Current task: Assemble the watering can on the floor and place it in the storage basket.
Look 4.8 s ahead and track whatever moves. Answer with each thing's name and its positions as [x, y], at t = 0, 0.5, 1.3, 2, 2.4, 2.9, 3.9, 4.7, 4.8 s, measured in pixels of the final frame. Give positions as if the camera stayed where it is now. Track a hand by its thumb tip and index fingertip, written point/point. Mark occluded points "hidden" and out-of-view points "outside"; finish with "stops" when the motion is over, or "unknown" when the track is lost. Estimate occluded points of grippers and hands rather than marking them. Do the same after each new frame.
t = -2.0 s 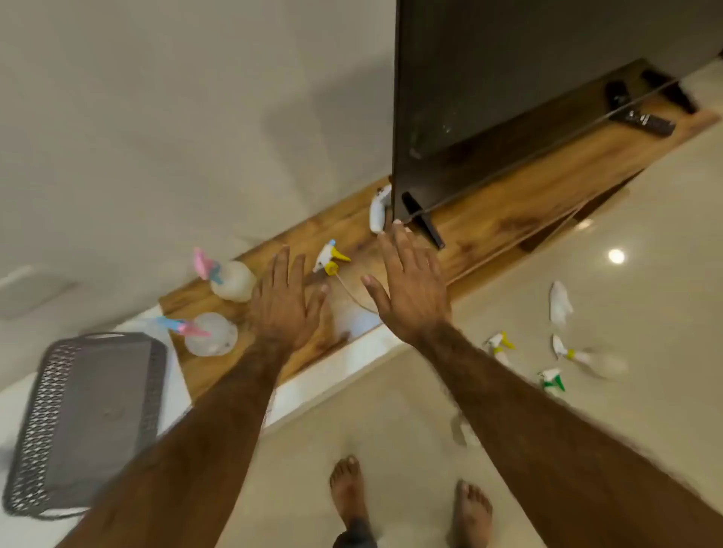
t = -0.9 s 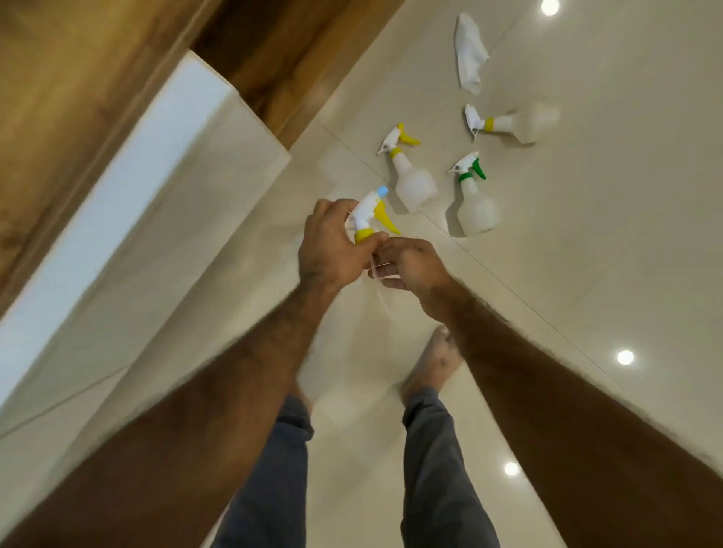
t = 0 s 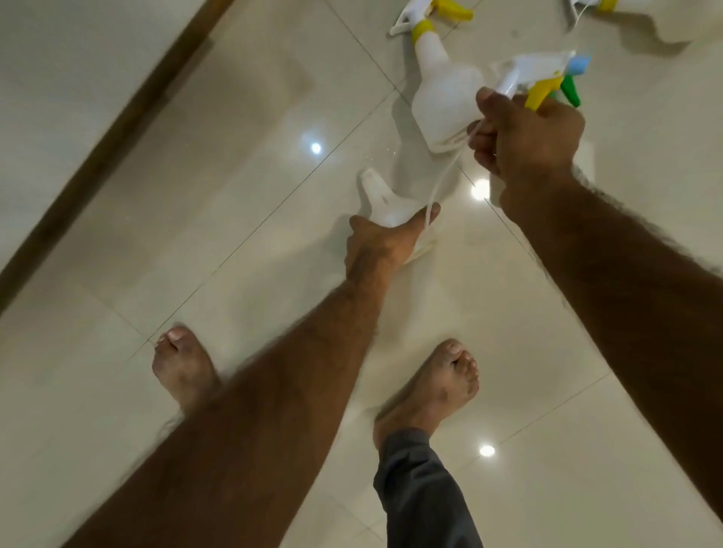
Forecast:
white spray head with yellow trigger and blue nozzle: [537, 77] [545, 40] [403, 168] [399, 170] [407, 170] [406, 190] [422, 180] [425, 204] [431, 205]
translucent white bottle body: [392, 210] [328, 254] [271, 263] hidden [133, 362] [250, 290] [280, 305] [289, 291] [291, 286]
left hand: [436, 206]/[372, 223] [379, 289]/[329, 236] [366, 276]/[320, 211] [340, 297]/[353, 264] [348, 269]/[336, 237] [245, 206]/[267, 219] [309, 239]/[350, 262] [301, 240]/[337, 258] [311, 258]/[320, 243]
right hand: [481, 100]/[496, 117] [478, 62]/[491, 86] [363, 184]/[374, 188] [374, 199]/[366, 191] [376, 190]/[377, 184] [367, 196]/[378, 198] [388, 191]/[399, 197] [391, 205]/[401, 212] [397, 203]/[408, 209]

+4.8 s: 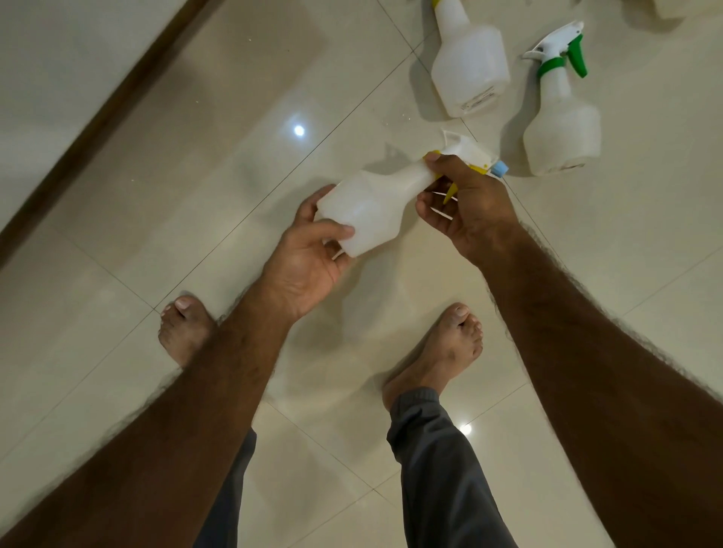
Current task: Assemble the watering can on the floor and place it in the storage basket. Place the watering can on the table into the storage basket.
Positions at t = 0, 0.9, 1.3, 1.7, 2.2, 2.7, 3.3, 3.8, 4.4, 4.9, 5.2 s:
white spray head with yellow trigger and blue nozzle: [465, 156] [440, 165] [407, 140] hidden hidden hidden hidden hidden hidden hidden hidden
translucent white bottle body: [368, 207] [358, 223] [360, 248] [38, 431] hidden hidden hidden hidden hidden hidden hidden
left hand: [346, 210]/[347, 199] [321, 181]/[361, 224] [348, 236]/[331, 240] outside/[53, 268] unknown
right hand: [426, 158]/[434, 167] [408, 171]/[416, 179] [381, 168]/[396, 189] outside unknown

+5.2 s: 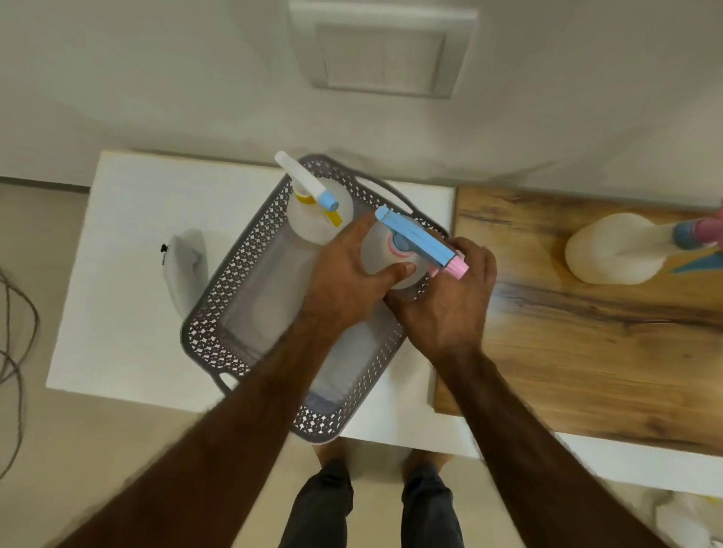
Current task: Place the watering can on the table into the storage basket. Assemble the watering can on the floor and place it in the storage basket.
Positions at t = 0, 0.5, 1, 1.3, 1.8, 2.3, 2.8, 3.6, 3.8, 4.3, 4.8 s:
spray bottle with blue head and pink trigger: [399, 249] [384, 251] [392, 250] stops
spray bottle with pink head and blue trigger: [627, 247] [627, 247] [627, 247] [636, 244] [575, 306] [287, 282] [274, 260] hidden hidden hidden hidden
spray bottle with yellow trigger and yellow nozzle: [685, 522] [685, 522] [685, 522] [685, 522] [685, 522] [685, 522] [685, 522] [685, 522] [685, 522] [685, 522] outside
left hand: [408, 265]/[388, 226] [392, 272]/[364, 237] [597, 276]/[582, 248] [620, 224]/[615, 209] [547, 296]/[534, 252] [251, 282]/[257, 261] [244, 267]/[248, 254] outside outside [706, 533]/[676, 509] outside
right hand: [395, 277]/[431, 238] [399, 288]/[436, 243] [601, 293]/[679, 283] [603, 267]/[657, 248] [569, 367]/[566, 315] [269, 309]/[307, 262] [272, 295]/[305, 243] outside outside outside outside

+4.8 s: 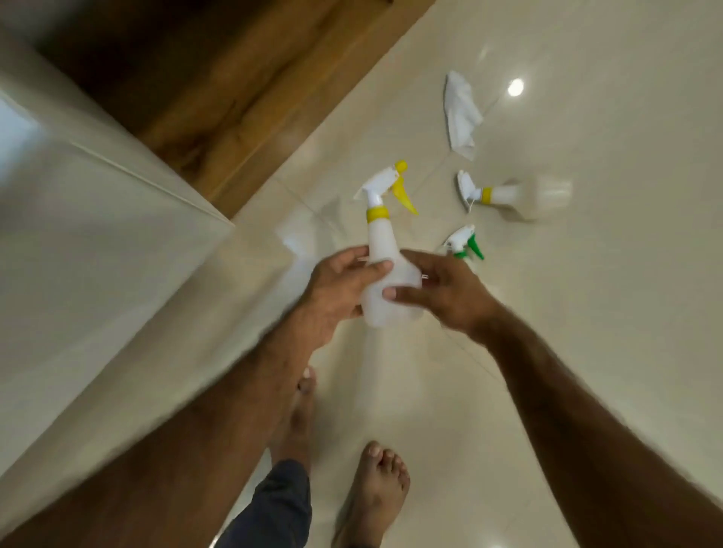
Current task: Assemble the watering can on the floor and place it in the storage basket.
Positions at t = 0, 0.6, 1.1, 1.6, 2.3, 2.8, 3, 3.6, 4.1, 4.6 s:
spray bottle with yellow trigger and yellow nozzle: [389, 280] hidden hidden hidden outside stops
spray bottle with green trigger: [465, 253] [465, 253] [465, 253] [465, 253] [465, 253] [465, 253] [465, 253] [476, 300] [474, 304] outside

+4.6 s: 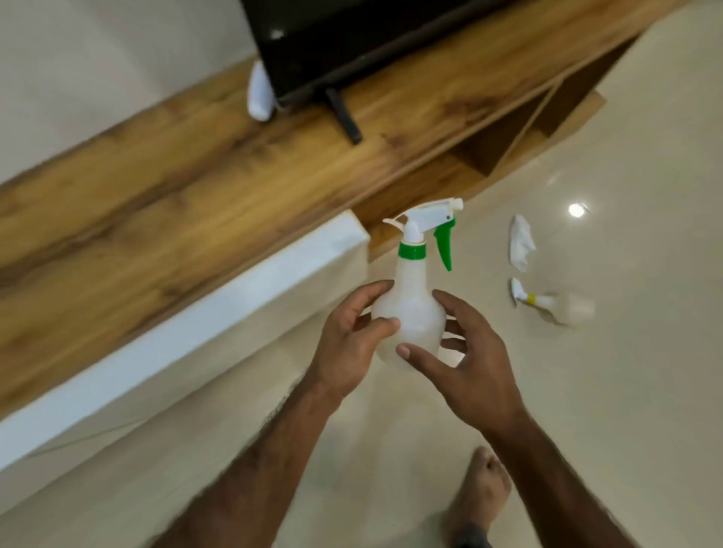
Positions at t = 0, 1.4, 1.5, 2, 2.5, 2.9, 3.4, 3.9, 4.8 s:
spray bottle with green trigger: [410, 313] outside outside stops
spray bottle with white head and yellow collar: [564, 306] [564, 306] [564, 306] [564, 306] [564, 306] [564, 306] [564, 306] [554, 317] [385, 329]
left hand: [396, 316]/[394, 280] outside outside outside [85, 352]/[80, 324] [437, 316]/[433, 298] [544, 327]/[532, 330] [566, 319]/[557, 323] [389, 370]/[378, 295]
right hand: [400, 347]/[433, 292] outside outside outside [109, 356]/[124, 318] [453, 321]/[469, 295] [564, 329]/[580, 305] [553, 337]/[571, 308] [380, 383]/[397, 295]

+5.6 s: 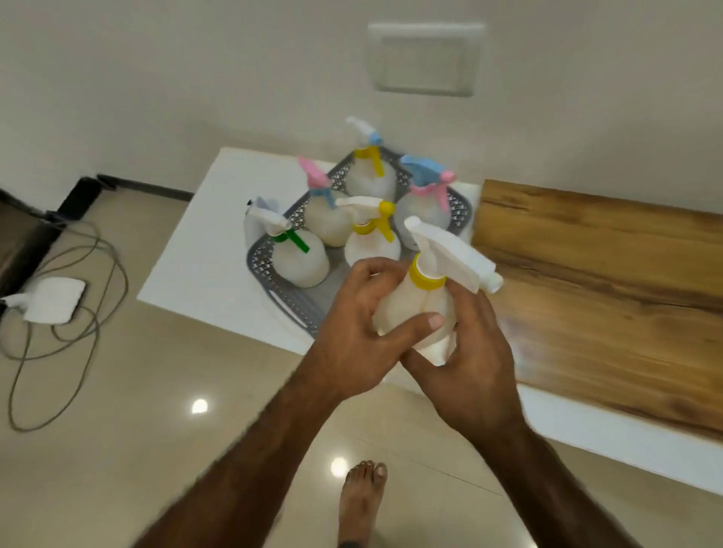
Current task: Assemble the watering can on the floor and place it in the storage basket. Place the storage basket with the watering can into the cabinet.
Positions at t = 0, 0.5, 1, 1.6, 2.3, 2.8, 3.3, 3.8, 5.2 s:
white spray head with yellow trigger and blue nozzle: [366, 138] [366, 138] [366, 138] [366, 138] [383, 141] [404, 147] [476, 200] outside outside
translucent white bottle body: [371, 181] [371, 181] [371, 181] [371, 181] [375, 180] [396, 198] [451, 241] [686, 427] outside
spray bottle with blue head and pink trigger: [423, 206] [423, 206] [423, 206] [423, 206] [428, 221] [450, 245] [505, 309] outside outside
spray bottle with pink head and blue trigger: [328, 214] [328, 214] [328, 214] [328, 214] [330, 208] [345, 228] [384, 262] [577, 413] outside
spray bottle with yellow trigger and yellow nozzle: [372, 240] [372, 240] [372, 240] [372, 240] [374, 253] [387, 280] [423, 335] [599, 533] outside
spray bottle with green trigger: [297, 255] [297, 255] [297, 255] [297, 255] [290, 251] [297, 273] [321, 305] [473, 423] outside
spray bottle with white head and yellow collar: [416, 311] [336, 290] [337, 296] [333, 296] [330, 304] [337, 332] [352, 388] outside outside
gray perforated storage basket: [352, 243] [352, 243] [352, 243] [352, 243] [358, 259] [374, 279] [404, 321] [533, 471] outside
left hand: [432, 318]/[422, 274] [341, 296]/[327, 264] [339, 301]/[326, 276] [270, 307]/[263, 297] [268, 299]/[281, 300] [266, 325]/[283, 327] [279, 364]/[297, 372] [411, 483]/[431, 500] outside
right hand: [396, 344]/[434, 275] [330, 323]/[351, 268] [337, 330]/[351, 290] [482, 191]/[481, 200] [438, 177]/[435, 185] [464, 193]/[461, 208] [538, 252]/[538, 277] outside outside

